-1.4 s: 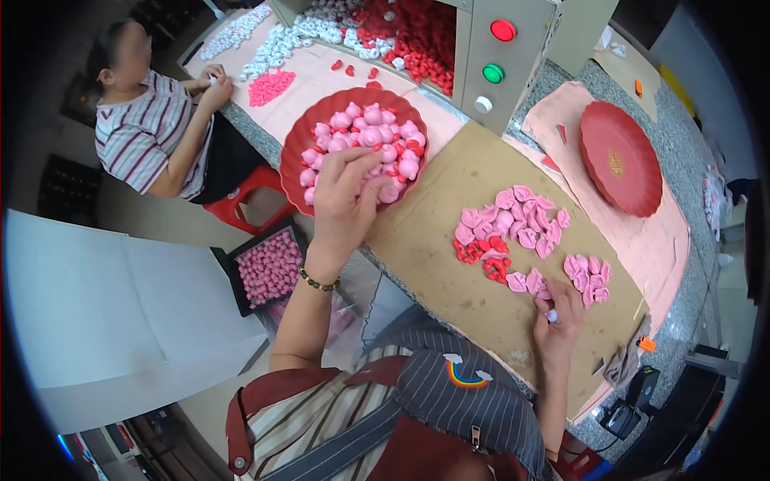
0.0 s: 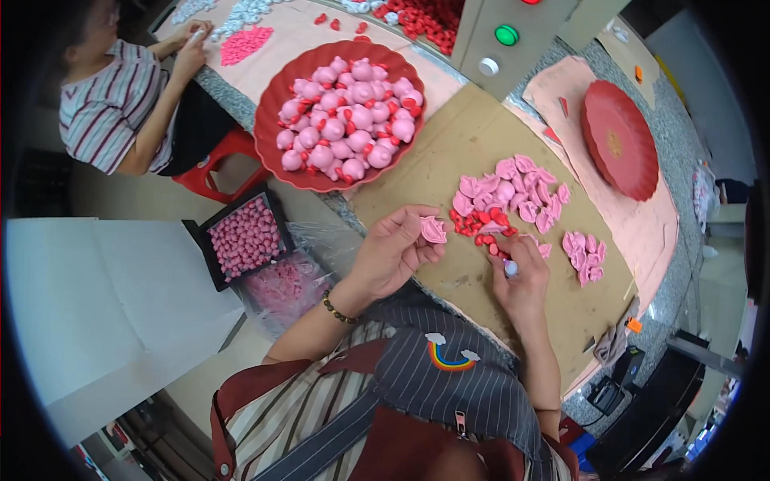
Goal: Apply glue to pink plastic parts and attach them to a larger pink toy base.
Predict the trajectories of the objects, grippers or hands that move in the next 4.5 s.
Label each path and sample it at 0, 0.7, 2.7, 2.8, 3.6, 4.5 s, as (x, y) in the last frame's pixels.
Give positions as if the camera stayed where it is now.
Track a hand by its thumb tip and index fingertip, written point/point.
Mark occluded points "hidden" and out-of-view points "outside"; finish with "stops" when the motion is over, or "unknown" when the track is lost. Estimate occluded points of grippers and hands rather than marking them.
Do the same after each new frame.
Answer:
glue bottle with purple nozzle: (510, 268) (536, 288) (485, 240) (481, 234) (475, 232) (497, 251)
pink toy half shell: (433, 230) (486, 265) (437, 222) (432, 217) (432, 219) (434, 212)
red toy feet piece: (493, 249) (503, 259) (425, 225) (422, 221) (423, 221) (422, 213)
left hand: (408, 217)/(437, 209) (476, 262)/(493, 246) (430, 233)/(431, 206) (425, 230)/(428, 206) (423, 231)/(425, 209) (424, 219)/(428, 203)
right hand: (498, 256)/(504, 243) (507, 269)/(512, 265) (446, 233)/(451, 219) (441, 229)/(446, 215) (437, 226)/(438, 213) (462, 254)/(468, 234)

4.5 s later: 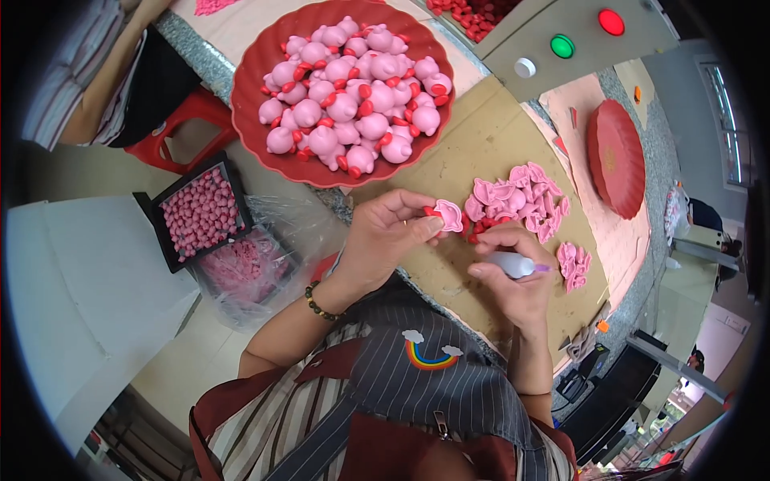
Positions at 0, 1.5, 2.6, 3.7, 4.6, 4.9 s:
glue bottle with purple nozzle: (514, 265) (476, 238) (473, 229) (547, 329) (542, 325) (542, 325)
pink toy half shell: (449, 215) outside (421, 185) (501, 284) stops
red toy feet piece: (432, 214) outside hidden (492, 280) stops
left hand: (435, 222)/(438, 203) outside (411, 197)/(424, 166) (493, 278)/(507, 264) (495, 281)/(508, 271) (494, 281)/(506, 270)
right hand: (476, 264)/(484, 243) (461, 245)/(457, 223) (457, 234)/(458, 213) (538, 331)/(553, 319) (530, 325)/(546, 317) (529, 324)/(546, 317)

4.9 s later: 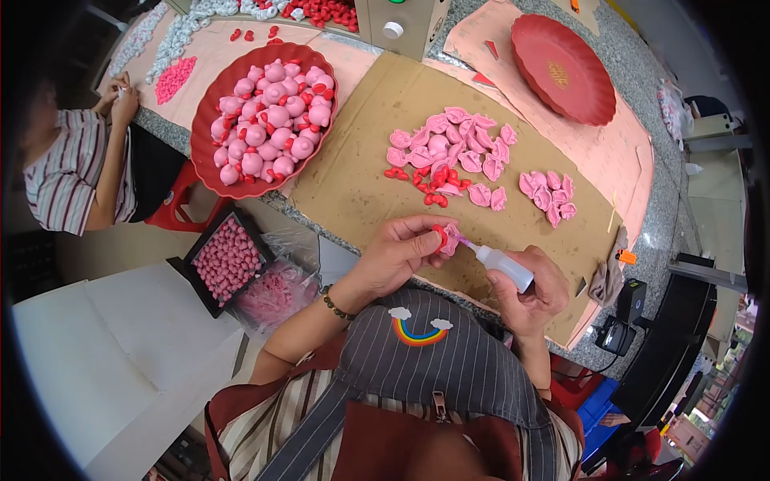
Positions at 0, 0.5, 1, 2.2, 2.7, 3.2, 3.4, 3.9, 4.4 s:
pink toy half shell: (449, 239) (449, 240) (448, 239) (441, 226) stops
red toy feet piece: (439, 238) (439, 237) (438, 237) (431, 226) (431, 223) (427, 222) (426, 222) (427, 223) (431, 230)
left hand: (436, 234)/(454, 222) (434, 235)/(454, 223) (432, 235)/(453, 223) (423, 226)/(442, 205) (421, 218)/(442, 200) (419, 219)/(440, 201) (417, 218)/(438, 200) (418, 219)/(438, 201) (422, 230)/(440, 206)

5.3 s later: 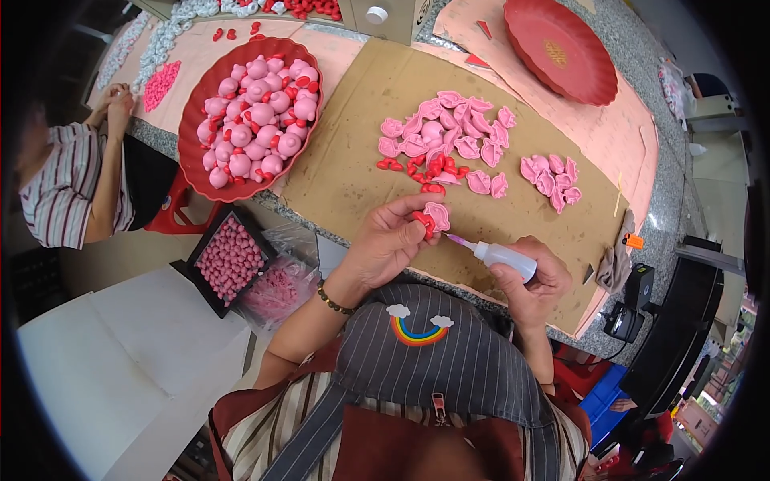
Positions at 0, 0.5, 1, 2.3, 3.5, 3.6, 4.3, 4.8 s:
glue bottle with purple nozzle: (505, 260) (503, 262) (508, 257) (515, 255) (518, 240) (510, 243) (524, 246) (533, 249)
pink toy half shell: (437, 216) (437, 218) (444, 229) (449, 230) (471, 214) (468, 212) (464, 225) (466, 228)
red toy feet piece: (425, 224) (425, 225) (432, 234) (437, 236) (460, 221) (457, 219) (451, 228) (453, 228)
pink toy half shell: (528, 168) (528, 168) (528, 168) (528, 168) (494, 218) (491, 221) (497, 231) (498, 234)
left hand: (417, 224)/(437, 193) (417, 225)/(438, 194) (426, 234)/(447, 209) (432, 238)/(451, 211) (454, 219)/(471, 195) (453, 218)/(468, 192) (442, 223)/(468, 204) (447, 227)/(463, 210)
right hand: (493, 265)/(503, 251) (491, 267)/(502, 251) (497, 263)/(507, 247) (505, 260)/(515, 246) (488, 222)/(493, 206) (487, 222)/(491, 208) (497, 242)/(497, 221) (503, 249)/(503, 226)

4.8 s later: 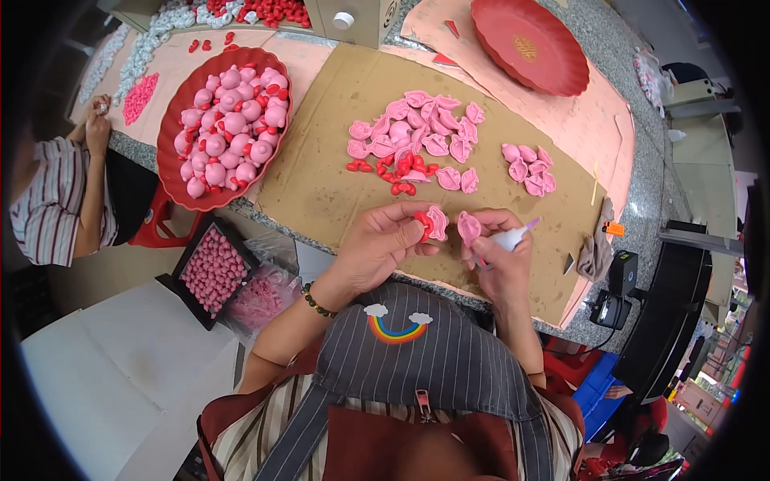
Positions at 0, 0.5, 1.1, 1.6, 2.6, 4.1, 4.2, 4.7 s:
glue bottle with purple nozzle: (507, 240) (483, 267) (480, 268) (480, 270) (458, 274) (461, 276) (461, 276) (490, 257)
pink toy half shell: (437, 224) (439, 229) (439, 230) (439, 233) (435, 250) (438, 251) (438, 251) (435, 238)
red toy feet piece: (423, 225) (432, 235) (434, 236) (435, 238) (445, 261) (446, 260) (446, 260) (445, 244)
pink toy half shell: (468, 227) (451, 232) (447, 233) (444, 234) (440, 248) (447, 245) (447, 246) (439, 233)
left hand: (417, 224)/(433, 206) (427, 236)/(439, 214) (433, 243)/(443, 217) (436, 246)/(443, 218) (437, 257)/(446, 242) (434, 255)/(443, 243) (434, 254)/(444, 241) (439, 254)/(448, 227)
right hand: (475, 243)/(475, 220) (458, 243)/(461, 226) (454, 246)/(458, 228) (451, 244)/(456, 231) (429, 258)/(446, 241) (434, 259)/(451, 250) (434, 258)/(450, 250) (456, 252)/(463, 247)

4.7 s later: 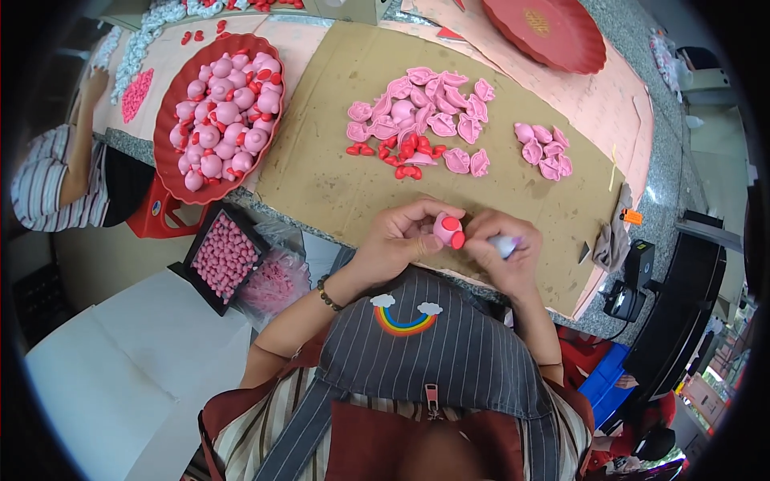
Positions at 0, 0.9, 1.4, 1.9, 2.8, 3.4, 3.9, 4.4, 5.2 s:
glue bottle with purple nozzle: (502, 247) (518, 244) (601, 245) (506, 246) (519, 251) (508, 244) stops
pink toy half shell: (443, 226) (479, 243) (466, 244) (468, 238) (462, 231) (463, 241) stops
red toy feet piece: (454, 232) (497, 241) (482, 239) (476, 239) (463, 240) (466, 251) stops
pink toy half shell: (446, 222) (483, 243) (470, 245) (471, 238) (469, 230) (468, 240) stops
gray cloth rag: (612, 236) (612, 236) (623, 211) (548, 235) (543, 218) stops
left hand: (447, 244)/(458, 214) (467, 261)/(476, 199) (468, 261)/(480, 215) (469, 244)/(491, 203) (454, 243)/(467, 218) (454, 252)/(464, 221) (458, 251)/(463, 212) (460, 252)/(462, 210) (457, 254)/(459, 207)
right hand: (466, 240)/(473, 235) (474, 258)/(486, 230) (594, 241)/(606, 226) (483, 235)/(489, 229) (482, 246)/(481, 237) (476, 247)/(474, 240) stops

